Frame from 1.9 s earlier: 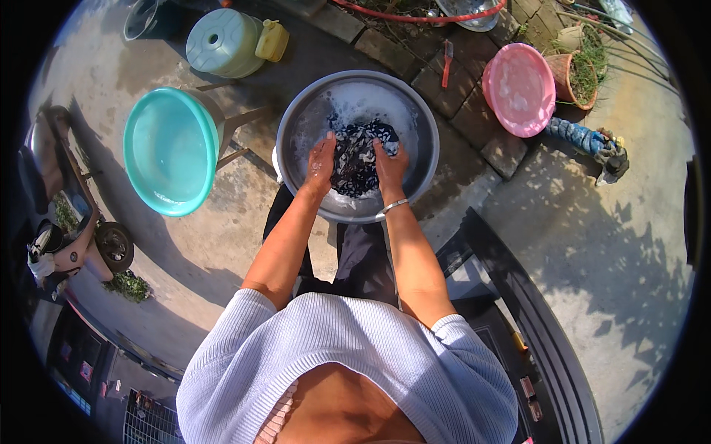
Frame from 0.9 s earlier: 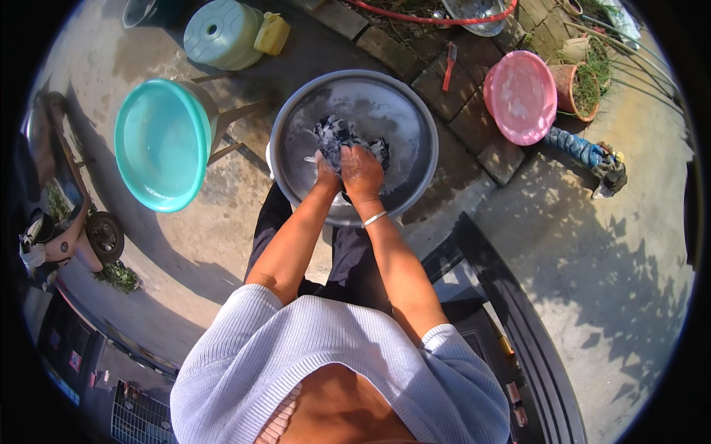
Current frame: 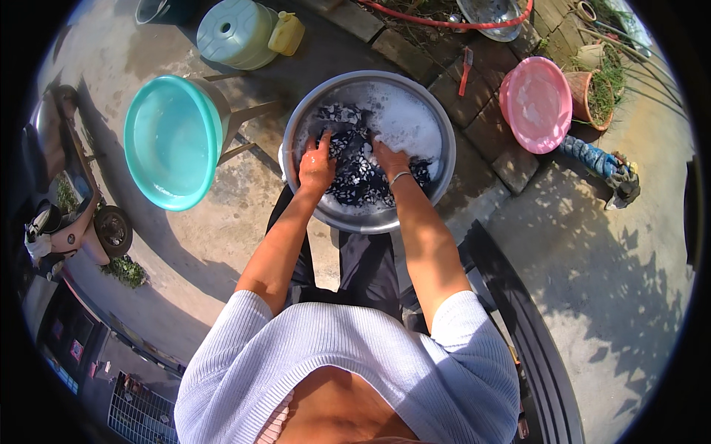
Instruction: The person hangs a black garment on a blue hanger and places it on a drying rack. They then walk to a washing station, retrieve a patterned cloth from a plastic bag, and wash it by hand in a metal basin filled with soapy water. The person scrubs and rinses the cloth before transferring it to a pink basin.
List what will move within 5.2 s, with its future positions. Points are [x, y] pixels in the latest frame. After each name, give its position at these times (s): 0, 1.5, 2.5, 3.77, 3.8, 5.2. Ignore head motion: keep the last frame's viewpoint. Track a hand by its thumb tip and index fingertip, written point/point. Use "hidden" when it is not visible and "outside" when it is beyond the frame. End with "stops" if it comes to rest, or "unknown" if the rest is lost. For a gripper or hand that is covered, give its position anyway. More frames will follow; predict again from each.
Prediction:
dark cloth with white floral pattern: [353, 159] [350, 146] [352, 153] [380, 167] [384, 167] [362, 151]
left hand: [334, 161]/[330, 131] [352, 139]/[371, 140] [336, 165]/[330, 159] [361, 175]/[356, 149] [359, 159]/[355, 136] [352, 130]/[363, 129]
right hand: [367, 144]/[373, 138] [358, 167]/[379, 160] [390, 155]/[416, 147] [422, 203]/[425, 188] [428, 204]/[431, 191] [372, 130]/[380, 139]

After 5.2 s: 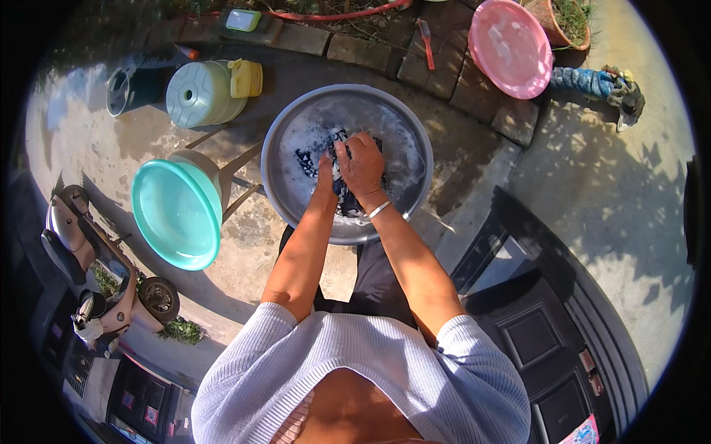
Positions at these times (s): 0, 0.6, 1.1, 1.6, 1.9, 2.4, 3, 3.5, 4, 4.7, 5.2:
dark cloth with white floral pattern: [340, 164] [343, 159] [334, 148] [341, 170] [342, 163] [336, 161] [359, 173] [344, 161] [338, 160] [340, 170] [334, 161]
left hand: [328, 146]/[339, 141] [328, 155]/[306, 131] [330, 157]/[337, 162] [327, 170]/[323, 166] [312, 178]/[300, 168] [336, 182]/[333, 176] [358, 174]/[354, 157] [350, 188]/[342, 186] [346, 164]/[364, 162] [324, 183]/[317, 181] [326, 155]/[340, 144]
right hand: [335, 144]/[347, 149] [367, 153]/[378, 131] [334, 179]/[351, 163] [363, 145]/[367, 145] [396, 160]/[406, 150] [356, 155]/[365, 155] [426, 175]/[427, 172] [377, 162]/[385, 131] [352, 202]/[363, 195] [349, 149]/[353, 118] [341, 199]/[348, 185]

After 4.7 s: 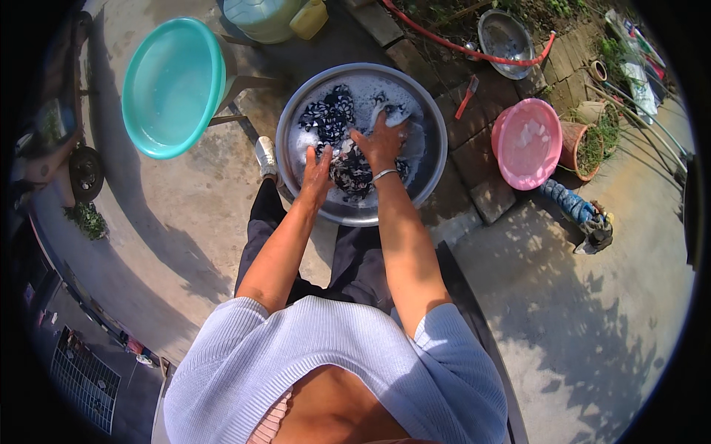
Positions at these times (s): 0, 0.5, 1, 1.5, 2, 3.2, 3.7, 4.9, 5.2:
dark cloth with white floral pattern: [348, 147] [351, 136] [355, 150] [350, 152] [363, 156] [365, 144] [352, 129] [351, 149] [346, 144]
left hand: [330, 149]/[319, 144] [343, 127]/[357, 126] [331, 156]/[325, 160] [332, 119]/[339, 117] [348, 141]/[358, 144] [357, 152]/[355, 147] [342, 129]/[338, 124] [330, 144]/[334, 144] [323, 130]/[344, 130]
right hand: [367, 134]/[388, 111] [343, 171]/[357, 162] [391, 145]/[412, 133] [338, 146]/[348, 132] [369, 128]/[385, 118] [386, 178]/[399, 165] [346, 153]/[356, 138] [351, 141]/[366, 125] [332, 169]/[346, 152]

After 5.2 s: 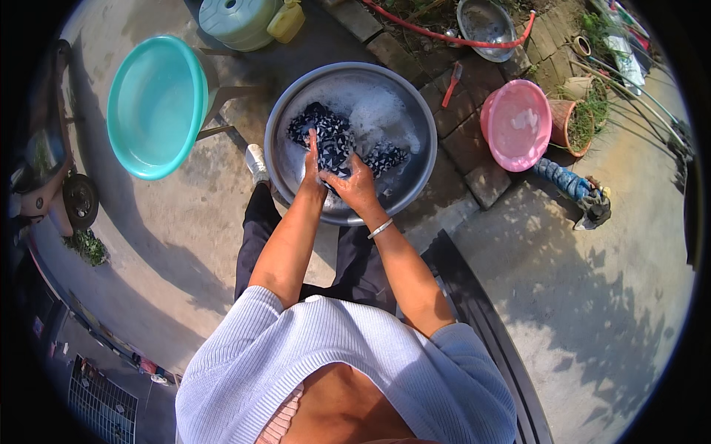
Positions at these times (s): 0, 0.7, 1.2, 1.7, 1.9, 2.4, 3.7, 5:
dark cloth with white floral pattern: [337, 144] [353, 150] [352, 141] [345, 148] [347, 150] [357, 151] [354, 141] [348, 143]
left hand: [312, 132]/[334, 131] [334, 151]/[334, 140] [312, 133]/[302, 130] [318, 127]/[326, 131] [320, 121]/[336, 122] [344, 158]/[321, 121] [331, 159]/[339, 139] [325, 168]/[322, 163]
right hand: [325, 171]/[338, 152] [376, 170]/[396, 150] [388, 124]/[403, 126] [327, 148]/[340, 131] [323, 171]/[329, 157] [393, 145]/[401, 122] [366, 163]/[372, 133] [353, 183]/[368, 177]

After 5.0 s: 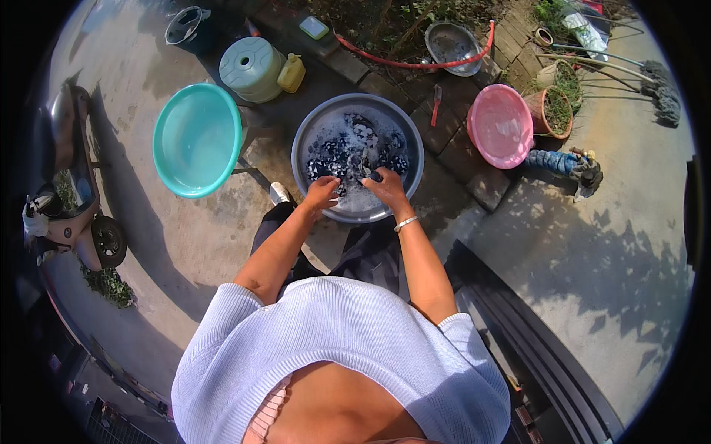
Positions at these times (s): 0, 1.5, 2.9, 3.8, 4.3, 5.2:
dark cloth with white floral pattern: [355, 155] [366, 175] [384, 172] [359, 162] [351, 151] [363, 156]
left hand: [340, 178]/[338, 178] [355, 190]/[344, 164] [329, 221]/[324, 210] [358, 156]/[347, 158] [357, 170]/[361, 174] [342, 160]/[348, 161]
right hand: [363, 182]/[375, 178] [391, 144]/[393, 139] [459, 153]/[446, 145] [368, 156]/[366, 137] [366, 159]/[372, 153] [393, 135]/[398, 130]

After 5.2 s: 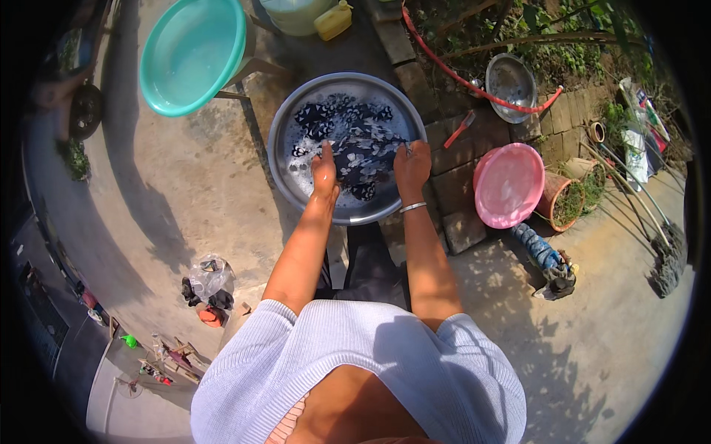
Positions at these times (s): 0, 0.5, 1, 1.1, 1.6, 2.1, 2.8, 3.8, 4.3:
dark cloth with white floral pattern: [355, 149] [335, 145] [342, 144] [343, 142] [346, 142] [345, 145] [340, 151] [332, 143] [343, 149]
left hand: [331, 142]/[337, 144] [336, 149]/[331, 148] [325, 155]/[334, 151] [332, 154]/[338, 151] [349, 161]/[346, 138] [345, 162]/[342, 149] [323, 154]/[327, 148] [319, 127]/[325, 125] [330, 136]/[335, 135]
right hand: [399, 144]/[407, 142] [349, 143]/[366, 134] [324, 158]/[334, 160] [339, 145]/[349, 149] [354, 153]/[364, 136] [358, 161]/[368, 148] [305, 198]/[322, 186] [331, 166]/[334, 147] [349, 136]/[360, 139]

